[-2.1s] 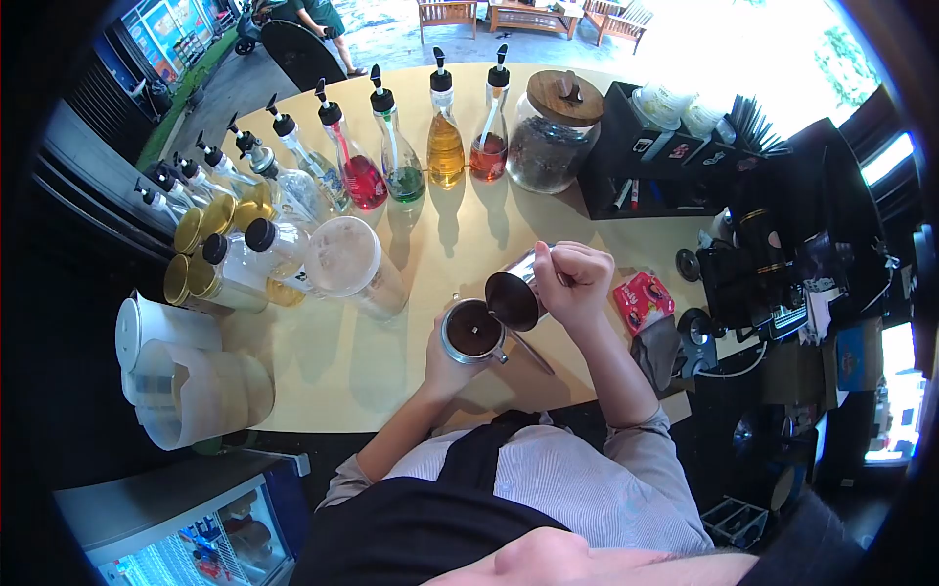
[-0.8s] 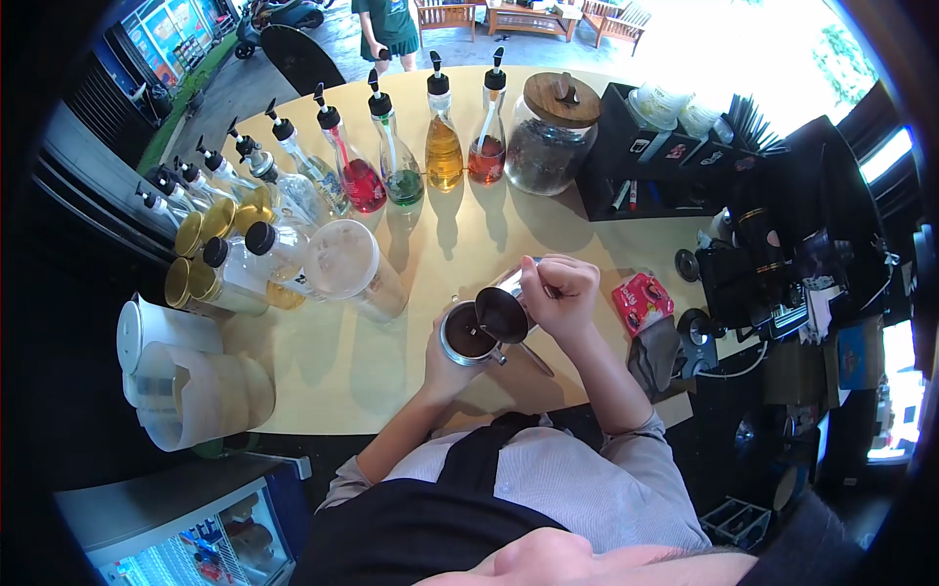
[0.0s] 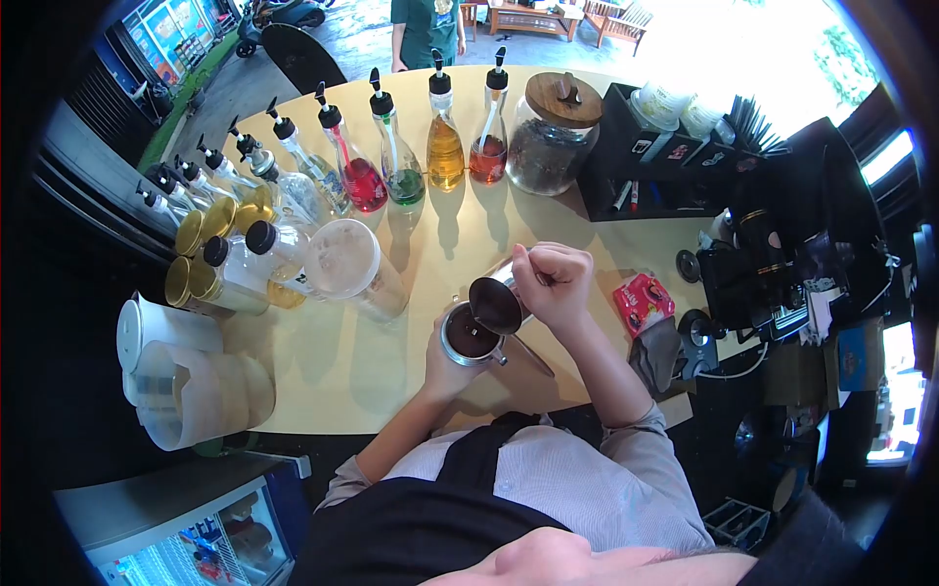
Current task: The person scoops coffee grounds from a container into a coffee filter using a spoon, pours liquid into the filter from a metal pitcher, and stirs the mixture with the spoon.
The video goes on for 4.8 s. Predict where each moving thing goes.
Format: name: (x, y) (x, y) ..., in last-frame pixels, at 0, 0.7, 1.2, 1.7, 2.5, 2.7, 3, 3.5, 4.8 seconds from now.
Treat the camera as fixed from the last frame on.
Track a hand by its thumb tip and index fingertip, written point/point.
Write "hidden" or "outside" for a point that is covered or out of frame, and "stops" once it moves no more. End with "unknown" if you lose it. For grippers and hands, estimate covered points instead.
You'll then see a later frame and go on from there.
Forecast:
small metal pitcher: (507, 301) (497, 298) (496, 301) (511, 306) (533, 281) stops
metal spoon: (533, 356) (533, 356) (533, 356) (533, 356) (533, 356) (533, 356) (533, 356) (525, 345) (514, 336)

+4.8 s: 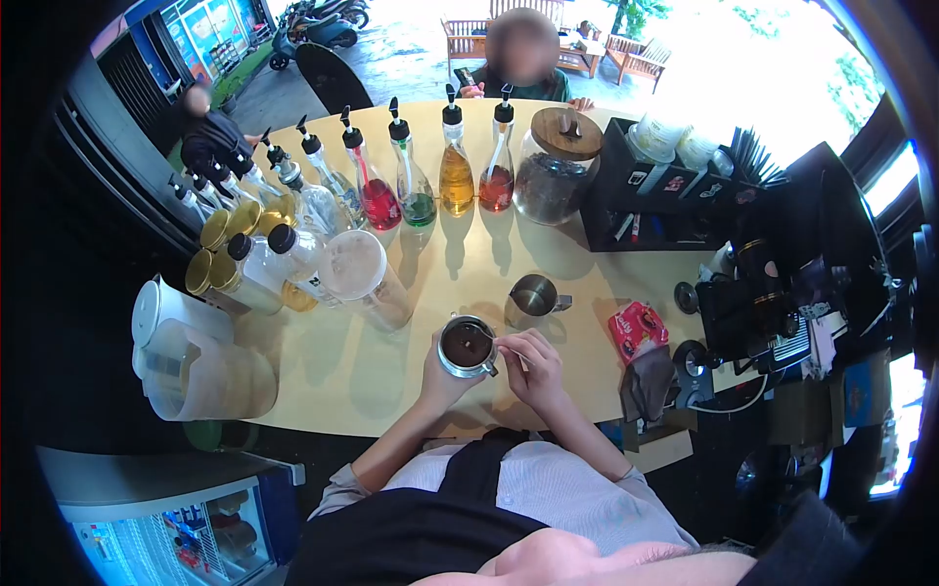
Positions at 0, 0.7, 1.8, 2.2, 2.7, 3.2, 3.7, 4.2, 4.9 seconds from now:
metal spoon: (497, 343) (497, 349) (495, 352) (493, 352) (499, 356) (492, 366) (503, 354) (498, 355) (491, 363)
right hand: (502, 346)/(499, 341) (505, 354)/(501, 346) (501, 361)/(501, 353) (500, 361)/(500, 354) (499, 362)/(500, 355) (491, 368)/(490, 363) (510, 355)/(499, 351) (508, 352)/(498, 351) (488, 365)/(494, 358)

